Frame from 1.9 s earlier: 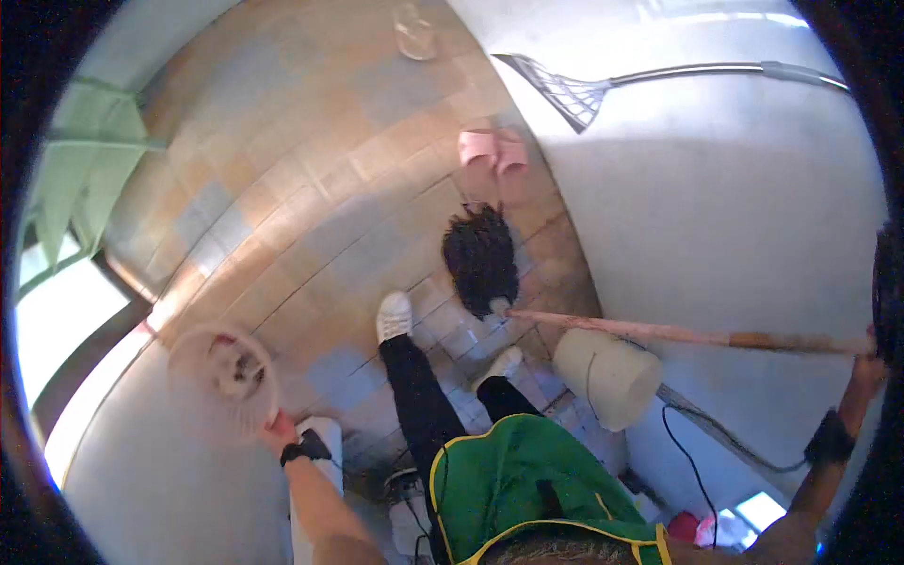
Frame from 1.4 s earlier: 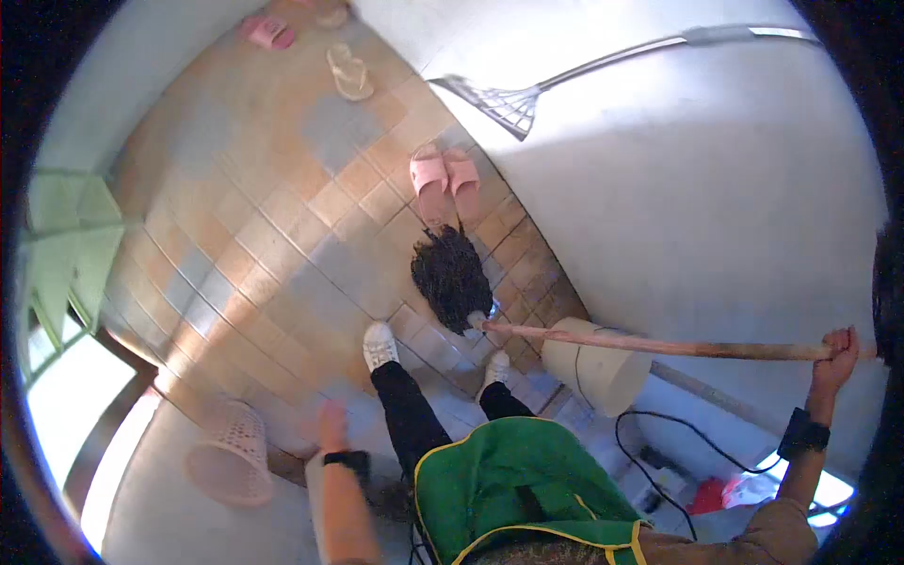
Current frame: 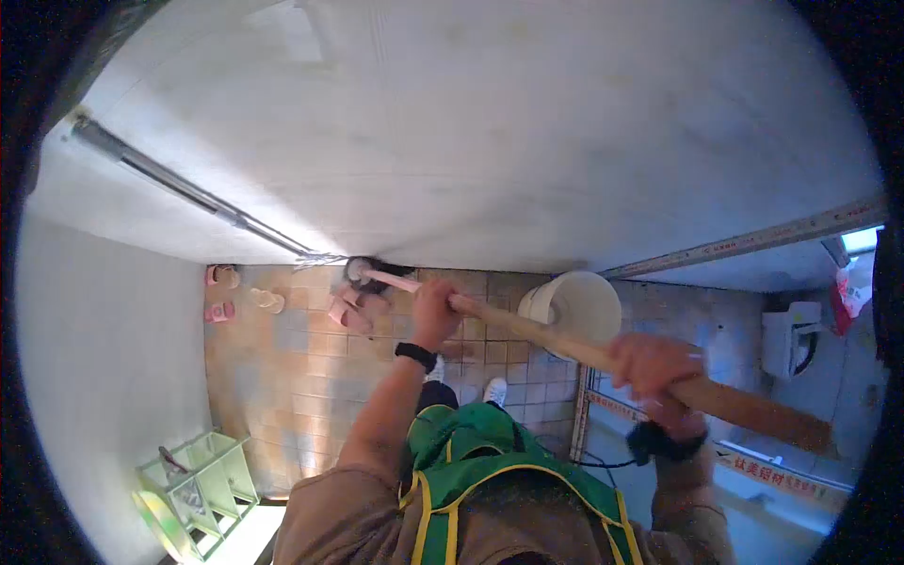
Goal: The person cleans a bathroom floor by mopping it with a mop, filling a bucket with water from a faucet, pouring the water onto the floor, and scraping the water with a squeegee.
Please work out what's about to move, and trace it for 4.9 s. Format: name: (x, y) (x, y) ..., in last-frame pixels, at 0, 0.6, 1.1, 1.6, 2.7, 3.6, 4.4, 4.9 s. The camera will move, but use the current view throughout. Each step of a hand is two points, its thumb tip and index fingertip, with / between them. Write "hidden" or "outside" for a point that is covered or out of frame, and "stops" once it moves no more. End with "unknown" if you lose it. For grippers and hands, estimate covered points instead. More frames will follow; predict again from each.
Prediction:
black string mop with wooden handle: (487, 314) (569, 360) (629, 435) (572, 441) (334, 397) (603, 411) (621, 456) (618, 437)
left hand: (462, 302)/(459, 297) (541, 356)/(544, 352) (602, 433)/(603, 430) (566, 426)/(566, 417) (356, 373)/(341, 377) (570, 406)/(573, 401) (572, 441)/(573, 428) (548, 349)/(547, 342)
right hand: (643, 405)/(646, 394) (643, 426)/(645, 427) (724, 486)/(723, 486) outside outside (681, 497)/(671, 495) (711, 528)/(704, 521) (681, 530)/(680, 521)

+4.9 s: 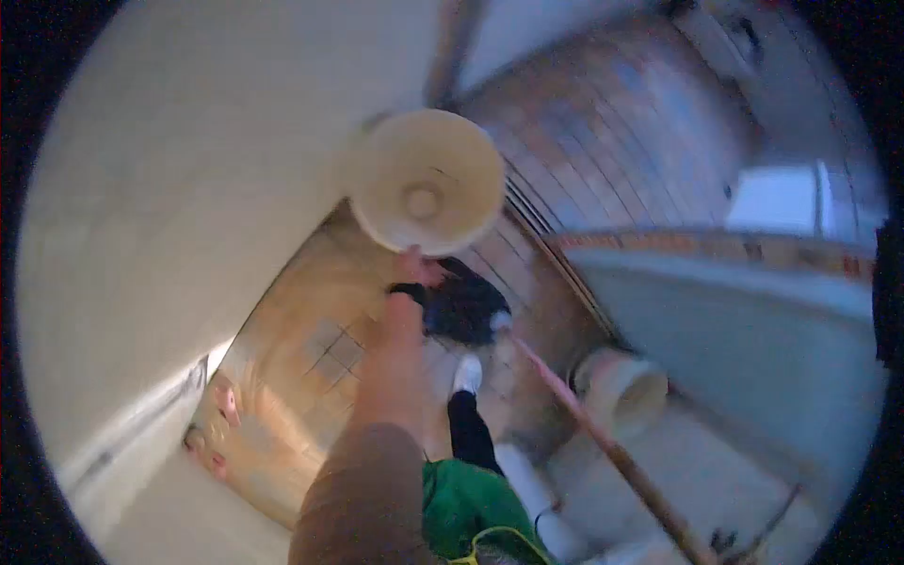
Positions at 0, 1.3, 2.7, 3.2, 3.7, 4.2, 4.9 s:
black string mop with wooden handle: (572, 405) (378, 463) hidden hidden hidden hidden outside
large cream bucket: (427, 184) (293, 516) (295, 560) stops
metal-handled floor squeegee: (134, 424) (134, 424) (134, 424) (95, 351) (138, 380) (216, 418) (248, 413)
left hand: (427, 259)/(421, 250) (325, 515)/(330, 514) outside unknown

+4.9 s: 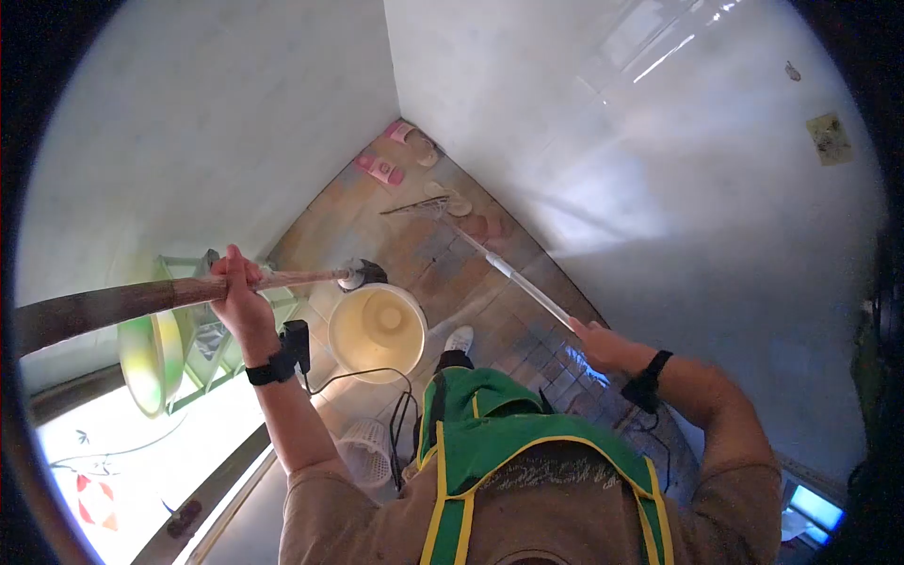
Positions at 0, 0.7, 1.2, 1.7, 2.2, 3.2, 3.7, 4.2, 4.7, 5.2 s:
black string mop with wooden handle: (247, 282) (271, 278) (289, 275) (307, 267) (417, 188) (571, 192) (560, 191) (556, 181) stops
metal-handled floor squeegee: (508, 271) (512, 309) (574, 361) (586, 341) (604, 401) (595, 463) (613, 462) (641, 431) (674, 417) (669, 412)
left hand: (233, 250)/(241, 269) (258, 247)/(264, 266) (303, 248)/(304, 260) (339, 241)/(339, 250) (484, 185)/(474, 196) (615, 202)/(604, 195) (603, 214)/(588, 181) (558, 359)/(549, 350) (652, 412)/(651, 396) (671, 404)/(667, 402)
right hand: (589, 351)/(575, 321) (599, 397)/(596, 373) (662, 432)/(657, 421) (663, 430)/(662, 417) (676, 480)/(675, 468) (638, 543)/(640, 536) (657, 543)/(660, 539) (668, 517)/(678, 506) (737, 462)/(738, 448) (723, 450)/(721, 436)

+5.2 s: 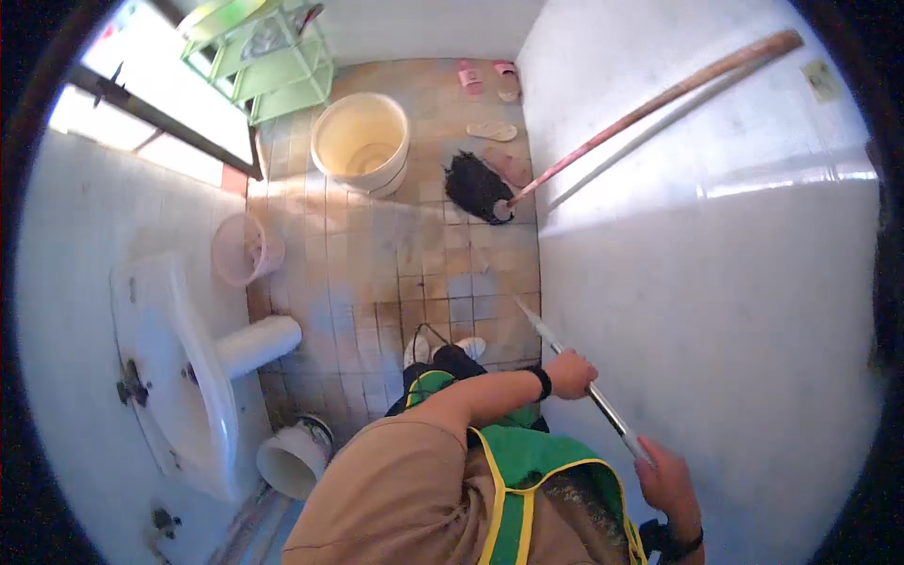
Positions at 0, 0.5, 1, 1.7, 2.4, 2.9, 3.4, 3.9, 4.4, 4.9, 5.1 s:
metal-handled floor squeegee: (579, 379) (509, 379) (559, 371) (389, 427) (427, 431) (472, 381) (442, 411) (386, 424) (395, 394) (401, 423) (393, 446)
left hand: (579, 391)/(576, 384) (532, 377)/(527, 373) (564, 341)/(553, 335) (439, 388)/(437, 390) (467, 392)/(463, 393) (501, 390)/(497, 383) (474, 516)/(477, 514) (519, 512)/(519, 508) (517, 512)/(523, 508) (441, 529)/(446, 526) (429, 527)/(429, 526)
right hand: (636, 471)/(641, 447) (600, 456)/(596, 434) (653, 467)/(639, 437) (477, 515)/(457, 499) (551, 425)/(527, 405) (641, 320)/(636, 303) (584, 353)/(570, 338) (485, 372)/(482, 358) (501, 316)/(492, 301) (520, 389)/(517, 373) (516, 429)/(516, 413)

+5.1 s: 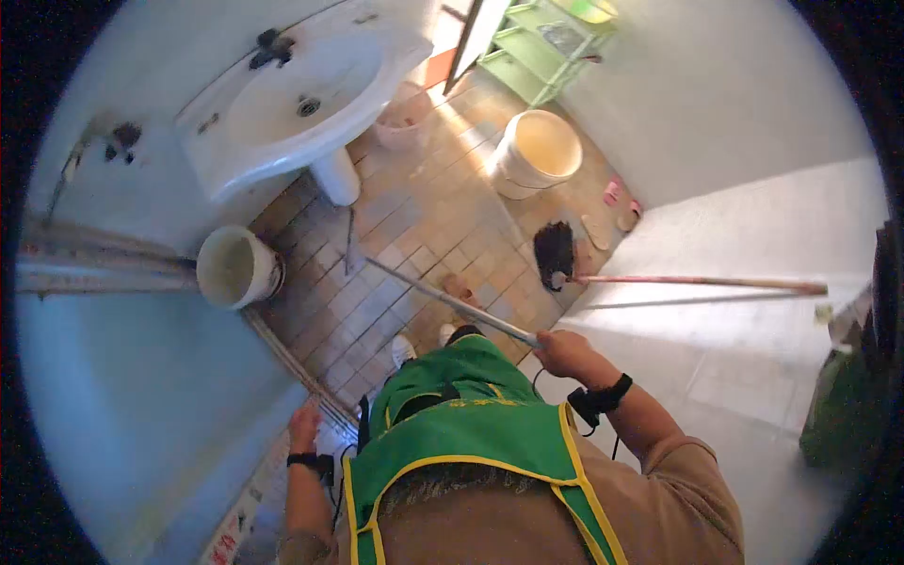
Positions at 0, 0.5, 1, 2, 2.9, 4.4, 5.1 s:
metal-handled floor squeegee: (431, 291) (413, 287) (467, 273) (511, 302) (463, 308) (441, 430) (413, 449)
left hand: (317, 411)/(317, 410) (298, 382)/(300, 385) (348, 421)/(355, 428) (425, 437)/(427, 437) (432, 449)/(433, 452) (442, 411)/(439, 413) (423, 419)/(419, 420)
right hand: (540, 353)/(546, 345) (528, 348)/(535, 341) (601, 311)/(592, 293) (639, 312)/(626, 298) (560, 303)/(556, 297) (446, 405)/(440, 413) (402, 435)/(408, 429)

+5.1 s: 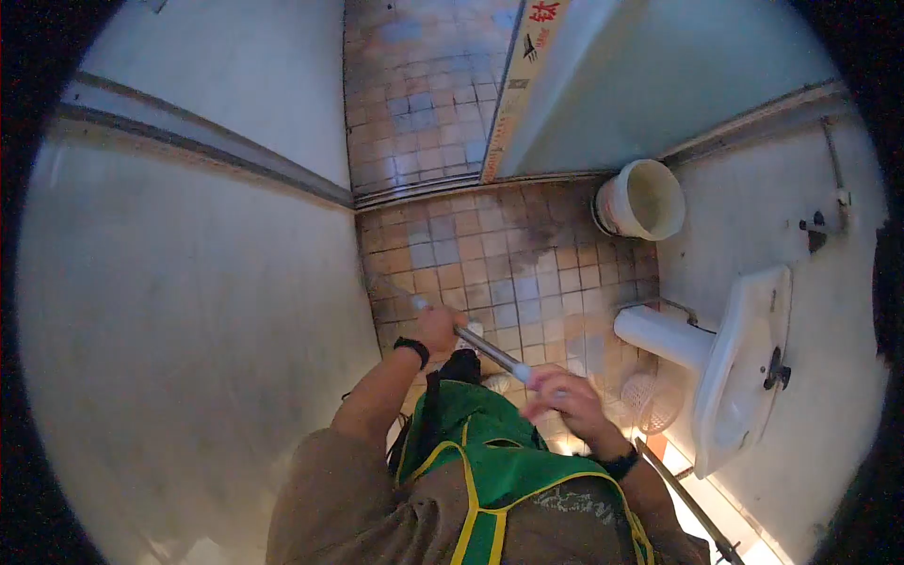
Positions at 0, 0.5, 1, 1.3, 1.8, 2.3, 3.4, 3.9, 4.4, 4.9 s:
metal-handled floor squeegee: (463, 333) (587, 327) (604, 330) (645, 345) (530, 377) (532, 374) (754, 370) (777, 359) (797, 271) (764, 251)
left hand: (461, 337)/(463, 331) (575, 334)/(579, 326) (585, 331)/(589, 325) (632, 348)/(634, 339) (529, 385)/(529, 380) (530, 380)/(526, 374) (710, 357)/(708, 351) (706, 321)/(706, 304) (624, 188)/(611, 183) (641, 189)/(627, 183)
right hand: (554, 403)/(549, 405) (650, 444)/(648, 461) (669, 420)/(666, 430) (718, 457)/(711, 464) (626, 447)/(623, 447) (639, 434)/(634, 441) (782, 414)/(790, 395) (777, 368)/(782, 366) (803, 273)/(804, 275) (796, 257)/(795, 265)

